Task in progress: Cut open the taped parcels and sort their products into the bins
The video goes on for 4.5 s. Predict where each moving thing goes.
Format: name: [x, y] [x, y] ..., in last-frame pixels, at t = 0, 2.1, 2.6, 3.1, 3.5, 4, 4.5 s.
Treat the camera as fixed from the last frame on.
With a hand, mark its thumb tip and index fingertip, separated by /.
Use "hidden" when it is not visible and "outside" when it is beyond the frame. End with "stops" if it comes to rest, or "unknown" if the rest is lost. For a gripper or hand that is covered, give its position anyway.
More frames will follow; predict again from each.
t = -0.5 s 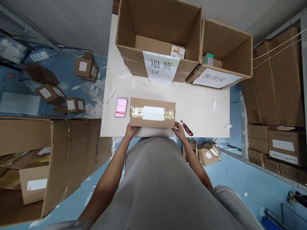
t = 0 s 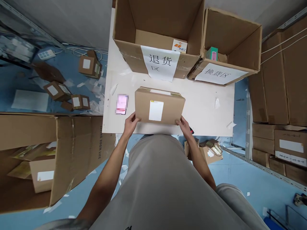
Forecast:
taped cardboard parcel with white labels: [159, 107] [174, 115] [158, 113] [150, 109] [162, 112] [163, 112] [168, 117]
red and black utility knife: [191, 130] [191, 130] [191, 130] [191, 130] [188, 126] [190, 125] [196, 118]
left hand: [140, 119]/[140, 112] [173, 127]/[174, 118] [135, 115]/[137, 120] [127, 112]/[127, 116] [143, 113]/[142, 113] [145, 112]/[140, 108] [150, 121]/[152, 116]

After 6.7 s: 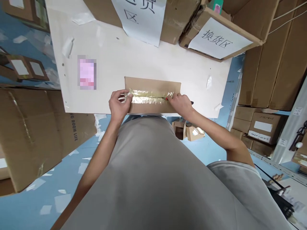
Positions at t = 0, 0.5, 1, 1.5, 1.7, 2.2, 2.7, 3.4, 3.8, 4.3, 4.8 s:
taped cardboard parcel with white labels: [153, 96] [152, 97] [142, 95] [161, 94] [155, 95] [153, 95] [152, 94] [152, 97] [154, 95] [158, 95] [153, 92]
red and black utility knife: [177, 100] [192, 99] [178, 102] [189, 97] [179, 97] [159, 104] [131, 105] [137, 126] [179, 111] [181, 108] [181, 105]
left hand: [130, 96]/[128, 92] [130, 94]/[127, 93] [118, 91]/[111, 92] [139, 95]/[134, 94] [133, 83]/[134, 83] [137, 81]/[136, 74] [137, 82]/[137, 75] [135, 81]/[136, 78] [136, 76]/[135, 74] [157, 84]/[153, 71] [172, 102]/[174, 97]
right hand: [176, 99]/[172, 99] [189, 99]/[184, 99] [176, 99]/[172, 100] [186, 97]/[185, 91] [178, 96]/[179, 89] [159, 106]/[163, 97] [133, 109]/[140, 97] [136, 130]/[141, 121] [177, 113]/[180, 104] [178, 110]/[177, 106] [178, 108]/[177, 99]

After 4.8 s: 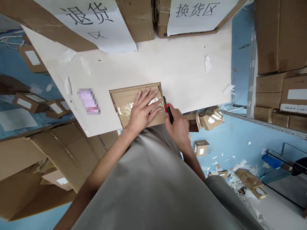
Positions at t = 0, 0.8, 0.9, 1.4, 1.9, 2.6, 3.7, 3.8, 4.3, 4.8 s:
taped cardboard parcel with white labels: [138, 105] [137, 107] [137, 107] [112, 116] [139, 108] [142, 105] [145, 103] stops
red and black utility knife: [168, 111] [170, 125] [171, 127] [166, 103] [176, 101] [134, 110] [137, 107] [144, 105] [133, 107] [127, 108]
left hand: [160, 108]/[162, 102] [160, 108]/[162, 103] [160, 109]/[161, 103] [112, 123]/[113, 107] [109, 121]/[112, 106] [124, 112]/[123, 104] stops
right hand: [169, 114]/[166, 103] [169, 129]/[172, 120] [169, 133]/[171, 122] [163, 96]/[164, 101] [172, 98]/[173, 103] [133, 114]/[132, 109] [138, 107]/[139, 106] [145, 106]/[146, 105] [133, 109]/[134, 106] [130, 107]/[130, 107]

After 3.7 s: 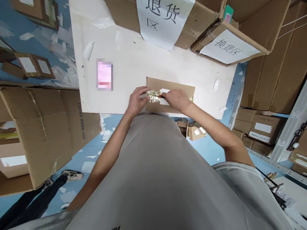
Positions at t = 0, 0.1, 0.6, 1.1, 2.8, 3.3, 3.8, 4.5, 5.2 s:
taped cardboard parcel with white labels: [170, 96] [169, 96] [170, 96] [170, 95] [167, 97] [166, 92] [166, 93] [165, 95] [163, 93]
red and black utility knife: [164, 97] [170, 97] [161, 96] [157, 96] [190, 102] [196, 98] [187, 97] [188, 98] [166, 106]
left hand: [150, 97]/[150, 90] [149, 97]/[150, 90] [150, 98]/[149, 90] [150, 97]/[149, 90] [149, 96]/[144, 90] [141, 95]/[138, 89] [137, 91]/[136, 86] [109, 70]/[108, 65] [148, 85]/[149, 74]
right hand: [167, 97]/[164, 98] [173, 99]/[169, 99] [163, 98]/[161, 95] [162, 95]/[157, 95] [183, 101]/[179, 103] [195, 98]/[192, 96] [186, 99]/[187, 93] [187, 99]/[190, 93] [164, 108]/[168, 100]

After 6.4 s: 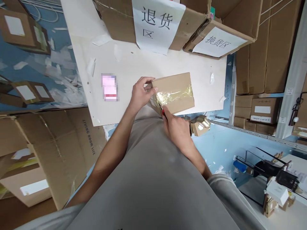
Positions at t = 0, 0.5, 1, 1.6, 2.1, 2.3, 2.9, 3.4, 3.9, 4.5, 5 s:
taped cardboard parcel with white labels: [172, 94] [171, 96] [171, 93] [164, 91] [165, 94] [164, 91] [165, 90] [169, 93] [169, 92] [179, 87] [183, 86]
red and black utility knife: [164, 113] [171, 113] [221, 98] [235, 84] [229, 87] [232, 84] [226, 93] [224, 88] [224, 92] stops
left hand: [158, 89]/[155, 80] [159, 89]/[155, 82] [170, 89]/[163, 74] [188, 94]/[188, 88] [189, 95]/[188, 90] [189, 94]/[188, 89] [189, 91]/[188, 87] [188, 94]/[185, 87] [148, 94]/[143, 93] [155, 89]/[154, 95] [163, 85]/[158, 88]
right hand: [165, 117]/[163, 105] [167, 120]/[163, 109] [200, 103]/[200, 96] [195, 96]/[191, 88] [195, 102]/[194, 94] [194, 99]/[193, 91] [197, 108]/[193, 99] [204, 94]/[206, 88] [196, 92]/[198, 85] [200, 86]/[199, 82] unknown

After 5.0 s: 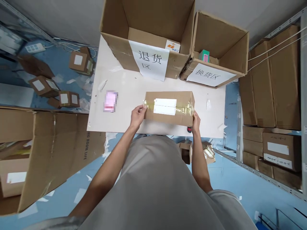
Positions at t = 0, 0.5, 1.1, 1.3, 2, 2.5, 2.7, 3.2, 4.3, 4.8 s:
taped cardboard parcel with white labels: [169, 108] [160, 106] [158, 108] [158, 112] [156, 108] [156, 107] [155, 108] [153, 106] stops
left hand: [147, 105]/[146, 107] [138, 105]/[138, 106] [138, 109]/[138, 109] [140, 121]/[137, 108] [144, 119]/[144, 105] [145, 113]/[136, 99] [144, 112]/[136, 97] [137, 108]/[130, 96] [151, 114]/[156, 112] [152, 116]/[158, 111]

